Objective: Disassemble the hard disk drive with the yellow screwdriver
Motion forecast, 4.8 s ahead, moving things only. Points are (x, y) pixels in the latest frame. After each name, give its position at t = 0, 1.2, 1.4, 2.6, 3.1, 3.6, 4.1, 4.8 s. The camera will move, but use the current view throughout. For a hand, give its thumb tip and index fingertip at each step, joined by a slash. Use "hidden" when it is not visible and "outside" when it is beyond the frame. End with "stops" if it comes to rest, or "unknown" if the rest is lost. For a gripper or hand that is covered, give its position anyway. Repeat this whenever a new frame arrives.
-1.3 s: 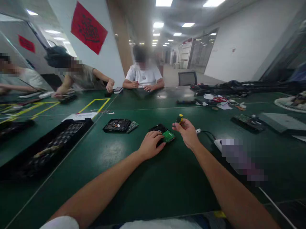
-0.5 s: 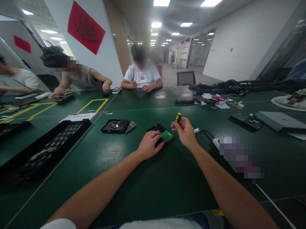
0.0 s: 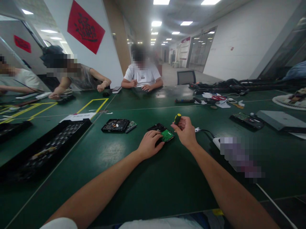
right hand: (172, 125)/(178, 119) (172, 124)/(175, 121) (172, 125)/(174, 122) (174, 125)/(181, 111) stops

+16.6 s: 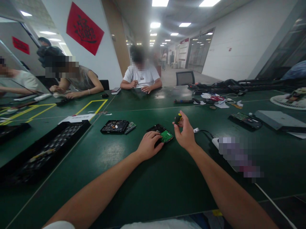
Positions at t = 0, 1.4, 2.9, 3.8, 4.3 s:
left hand: (162, 144)/(163, 138) (162, 144)/(163, 138) (162, 144)/(163, 138) (162, 144)/(163, 138) (164, 149)/(163, 132)

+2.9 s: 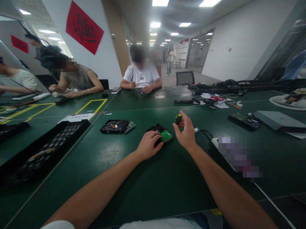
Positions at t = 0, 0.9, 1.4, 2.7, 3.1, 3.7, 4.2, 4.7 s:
yellow and black screwdriver: (178, 119) (180, 119) (183, 119) (208, 131) (206, 127) (194, 126) (190, 127) (183, 128)
hard drive with green board: (160, 134) (160, 134) (162, 135) (139, 161) (107, 171) (83, 172) (64, 173) (54, 179)
left hand: (163, 143)/(163, 137) (163, 143)/(163, 137) (164, 149)/(163, 132) (139, 171)/(139, 146) (105, 179)/(104, 156) unknown
right hand: (176, 124)/(181, 110) (178, 123)/(183, 110) (181, 122)/(185, 110) (207, 135)/(210, 135) (206, 131)/(208, 132) (193, 128)/(195, 128) (189, 129)/(190, 127) (182, 130)/(183, 127)

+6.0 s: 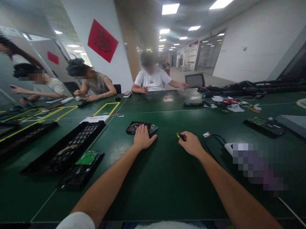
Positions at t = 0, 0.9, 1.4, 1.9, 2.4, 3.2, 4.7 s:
yellow and black screwdriver: (182, 137) (185, 138) (183, 137) (184, 138) (184, 138) (188, 138) (189, 143)
black hard drive without board: (138, 128) (162, 134) (163, 134) (162, 134) (162, 134) (155, 139) (155, 142)
small green circuit board: (153, 130) (177, 138) (178, 138) (177, 138) (177, 138) (181, 141) (175, 144)
left hand: (156, 134)/(146, 125) (182, 146)/(171, 131) (148, 127)/(149, 131) (167, 143)/(167, 139) (167, 141)/(165, 140) (161, 148)/(160, 146) (168, 151)/(166, 142)
right hand: (180, 140)/(180, 136) (180, 137)/(184, 134) (178, 138)/(183, 136) (181, 137)/(185, 137) (178, 137)/(185, 137) (185, 139)/(187, 137) (180, 136)/(185, 139)

